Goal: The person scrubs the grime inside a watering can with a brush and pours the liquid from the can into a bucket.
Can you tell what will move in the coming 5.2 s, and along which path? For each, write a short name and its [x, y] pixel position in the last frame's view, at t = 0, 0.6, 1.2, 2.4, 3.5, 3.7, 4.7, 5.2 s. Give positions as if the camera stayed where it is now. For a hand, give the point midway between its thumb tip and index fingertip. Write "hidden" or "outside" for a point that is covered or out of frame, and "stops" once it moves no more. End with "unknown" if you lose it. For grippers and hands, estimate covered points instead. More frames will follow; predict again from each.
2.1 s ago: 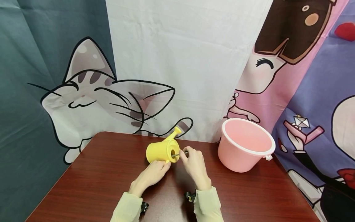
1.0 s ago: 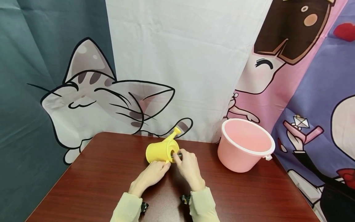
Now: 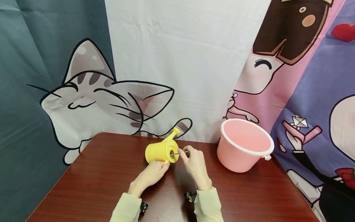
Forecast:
gray-green scrub brush: [176, 154] [176, 152] [177, 151] [182, 149] [182, 150] stops
left hand: [165, 169] [165, 169] [164, 168] [162, 166] [160, 165] [160, 165] [158, 164] [158, 164]
right hand: [179, 152] [180, 151] [182, 149] [190, 146] [189, 153] stops

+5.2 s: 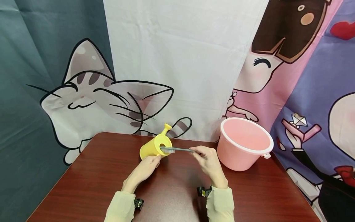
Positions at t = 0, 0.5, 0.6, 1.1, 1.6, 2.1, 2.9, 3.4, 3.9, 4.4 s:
gray-green scrub brush: [179, 149] [179, 149] [179, 149] [179, 146] [181, 143] [182, 143] [198, 144] [199, 149] [195, 150] [195, 151]
right hand: [190, 153] [187, 153] [186, 154] [187, 151] [192, 149] [196, 147] [212, 150] [209, 156] [201, 158] [202, 161]

